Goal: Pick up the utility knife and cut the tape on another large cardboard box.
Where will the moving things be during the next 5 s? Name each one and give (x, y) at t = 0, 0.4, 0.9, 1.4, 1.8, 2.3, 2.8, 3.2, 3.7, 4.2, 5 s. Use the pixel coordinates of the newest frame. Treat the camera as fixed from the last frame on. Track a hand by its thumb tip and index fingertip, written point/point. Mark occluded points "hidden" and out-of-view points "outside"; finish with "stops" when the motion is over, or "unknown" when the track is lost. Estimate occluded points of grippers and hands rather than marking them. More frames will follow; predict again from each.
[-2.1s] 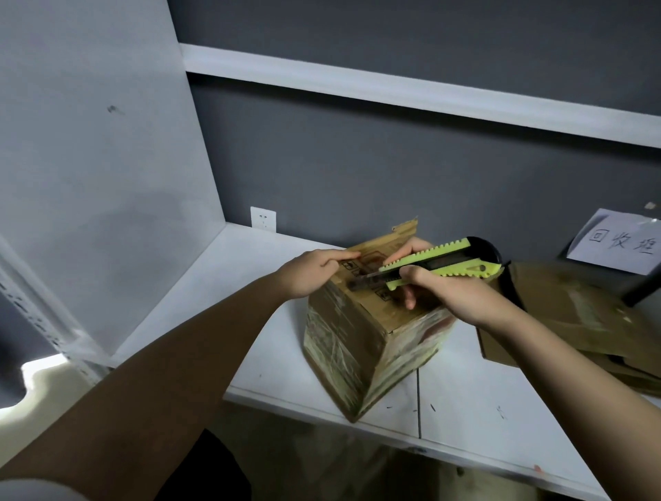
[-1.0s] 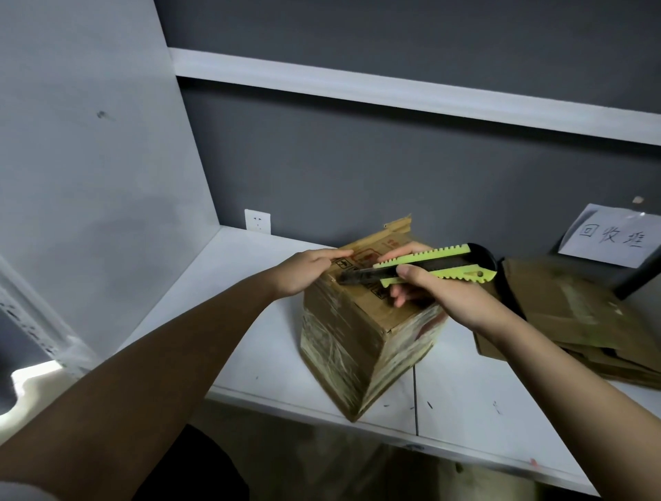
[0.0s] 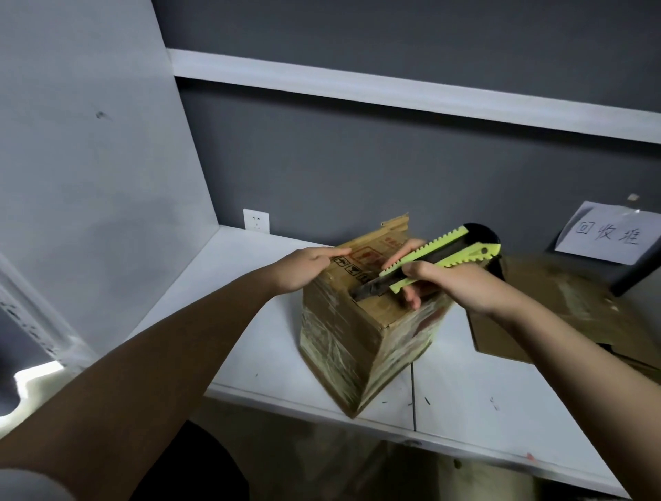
taped brown cardboard box: (370, 320) (367, 307) (381, 306) (385, 302) stops
green and black utility knife: (432, 261) (500, 251) (498, 321) (437, 329) (419, 335) (413, 333) (408, 329) (406, 327) (403, 329) (399, 333) (396, 340)
left hand: (328, 259)/(352, 252) (332, 258)/(336, 244) (393, 285)/(381, 250) (392, 282)/(389, 251) (393, 280)/(389, 251) (392, 282)/(386, 275) (395, 280)/(393, 280) stops
right hand: (401, 263)/(386, 268) (465, 238)/(445, 228) (473, 326)/(458, 273) (432, 346)/(442, 303) (413, 359)/(424, 313) (406, 359)/(414, 313) (400, 361)/(413, 315) (393, 370)/(410, 321) (387, 370)/(407, 323) (380, 369)/(403, 325) (378, 376)/(400, 331)

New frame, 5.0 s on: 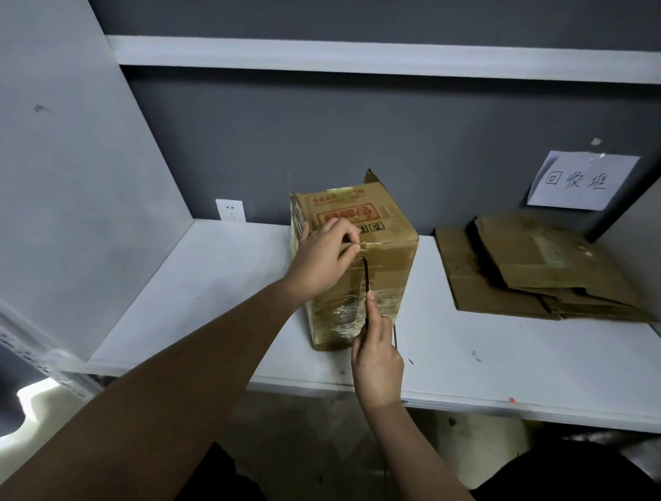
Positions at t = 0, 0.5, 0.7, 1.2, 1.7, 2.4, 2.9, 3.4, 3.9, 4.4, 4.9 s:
taped brown cardboard box: (352, 265) (353, 265) (352, 265) (353, 265) (354, 265) (353, 262) (355, 262) (360, 268) (339, 287) (327, 288) (332, 289)
green and black utility knife: (368, 302) (368, 307) (367, 310) (367, 318) (366, 329) (368, 358) (384, 344) (386, 314) (386, 244) (346, 229) (344, 226)
left hand: (357, 243)/(355, 243) (358, 244)/(355, 244) (356, 244)/(354, 245) (357, 243)/(356, 245) (358, 244)/(355, 244) (357, 241)/(355, 243) (364, 243)/(366, 219) (368, 213)/(368, 194) (299, 195)/(283, 212) (285, 192)/(276, 213) (292, 187)/(279, 203)
right hand: (354, 339)/(369, 292) (356, 345)/(370, 296) (353, 350)/(368, 301) (358, 366)/(364, 319) (366, 365)/(377, 325) (368, 394)/(375, 350) (379, 359)/(392, 327) (380, 338)/(390, 296) (394, 254)/(369, 222) (355, 230)/(328, 208) (349, 221)/(325, 209)

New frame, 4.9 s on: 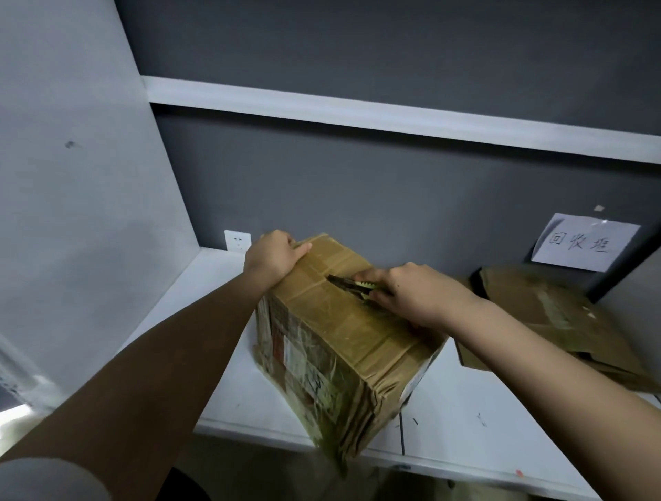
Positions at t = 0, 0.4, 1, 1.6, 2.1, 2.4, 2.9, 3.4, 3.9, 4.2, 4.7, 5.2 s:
taped brown cardboard box: (341, 343) (343, 344) (342, 343) (343, 343) (343, 348) (345, 347) (350, 346) (347, 347) (349, 348) (349, 348) (350, 350) (356, 353)
green and black utility knife: (362, 288) (368, 294) (393, 312) (431, 330) (405, 305) (407, 314) (448, 317) (408, 311) (416, 324) (430, 335) (463, 363) (483, 374)
left hand: (309, 238)/(293, 251) (311, 238)/(294, 248) (315, 238)/(297, 246) (355, 283)/(346, 255) (344, 382)/(349, 290) (348, 380)/(349, 292) (352, 371)/(356, 286) (350, 372)/(355, 288) (351, 371)/(355, 290) (351, 371)/(356, 291) (351, 376)/(356, 296) (358, 377)/(359, 298)
right hand: (368, 284)/(344, 268) (375, 287)/(350, 271) (404, 307)/(373, 285) (448, 329)/(418, 309) (416, 306)/(393, 291) (421, 312)/(392, 296) (461, 313)/(432, 300) (418, 309)/(387, 294) (434, 318)/(409, 317) (448, 328)/(416, 323) (477, 354)/(434, 344) (503, 367)/(468, 355)

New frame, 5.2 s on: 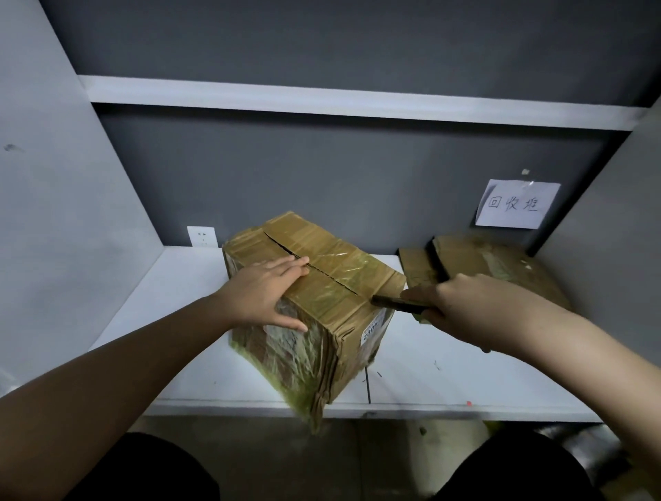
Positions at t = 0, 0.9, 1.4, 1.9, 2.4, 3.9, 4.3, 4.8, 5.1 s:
green and black utility knife: (409, 307) (392, 288) (387, 286) (405, 295) (448, 306) (425, 370) (417, 369) (419, 363) (415, 360)
left hand: (311, 328)/(311, 265) (306, 326)/(306, 259) (305, 325)/(306, 260) (306, 323)/(307, 263) (328, 305)/(324, 251) (338, 345)/(370, 268) (341, 337)/(369, 263) stops
right hand: (422, 297)/(398, 294) (398, 279)/(373, 267) (389, 275)/(369, 269) (415, 282)/(394, 285) (442, 291)/(428, 264) (418, 343)/(404, 324) (413, 343)/(405, 322) (417, 333)/(405, 314) (412, 331)/(402, 312)

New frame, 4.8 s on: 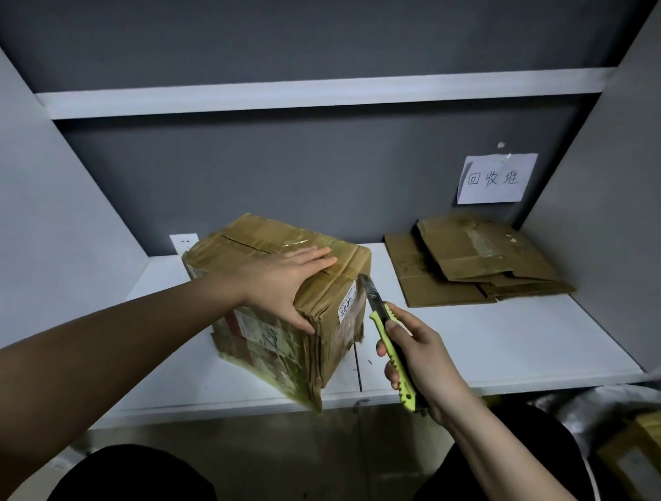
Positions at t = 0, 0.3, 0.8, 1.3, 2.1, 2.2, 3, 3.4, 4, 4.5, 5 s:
green and black utility knife: (393, 346) (387, 343) (373, 357) (372, 363) (384, 362) (396, 347) (342, 233) (336, 238) (324, 195) (97, 234) (118, 349)
left hand: (316, 330)/(338, 251) (317, 330)/(338, 250) (318, 331)/(339, 252) (318, 328)/(338, 248) (319, 327)/(336, 248) (321, 326)/(335, 250) (314, 320)/(316, 279) (314, 319)/(316, 280) (290, 263)/(296, 266) (144, 248)/(143, 250) (124, 353)/(118, 350)
right hand: (388, 317)/(377, 300) (383, 316)/(372, 297) (371, 328)/(364, 308) (373, 336)/(365, 316) (380, 333)/(371, 316) (395, 319)/(388, 299) (327, 277)/(349, 220) (329, 262)/(345, 212) (336, 188)/(331, 193) (136, 216)/(138, 215) (135, 346)/(128, 350)

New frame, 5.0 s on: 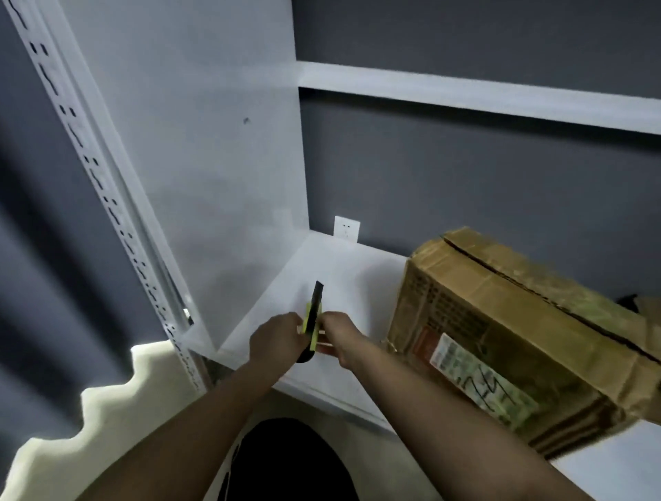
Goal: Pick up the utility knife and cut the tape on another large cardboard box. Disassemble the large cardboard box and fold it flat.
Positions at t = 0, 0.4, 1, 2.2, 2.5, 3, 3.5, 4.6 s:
taped brown cardboard box: (522, 341) (522, 341) (522, 341) (523, 348) (525, 345) (522, 358) (511, 349) (532, 342)
green and black utility knife: (312, 322) (306, 328) hidden (417, 379) stops
left hand: (311, 327)/(301, 319) (304, 341)/(299, 341) (372, 293)/(369, 301) (570, 334)/(586, 296) (529, 322)/(537, 309) (597, 298)/(545, 295) (498, 285)/(464, 243) (472, 214)/(458, 228)
right hand: (317, 322)/(307, 322) (309, 333)/(301, 332) (390, 279)/(375, 276) (652, 232)/(638, 248) (653, 235)/(642, 247) (562, 328)/(529, 313) outside/(652, 320) outside

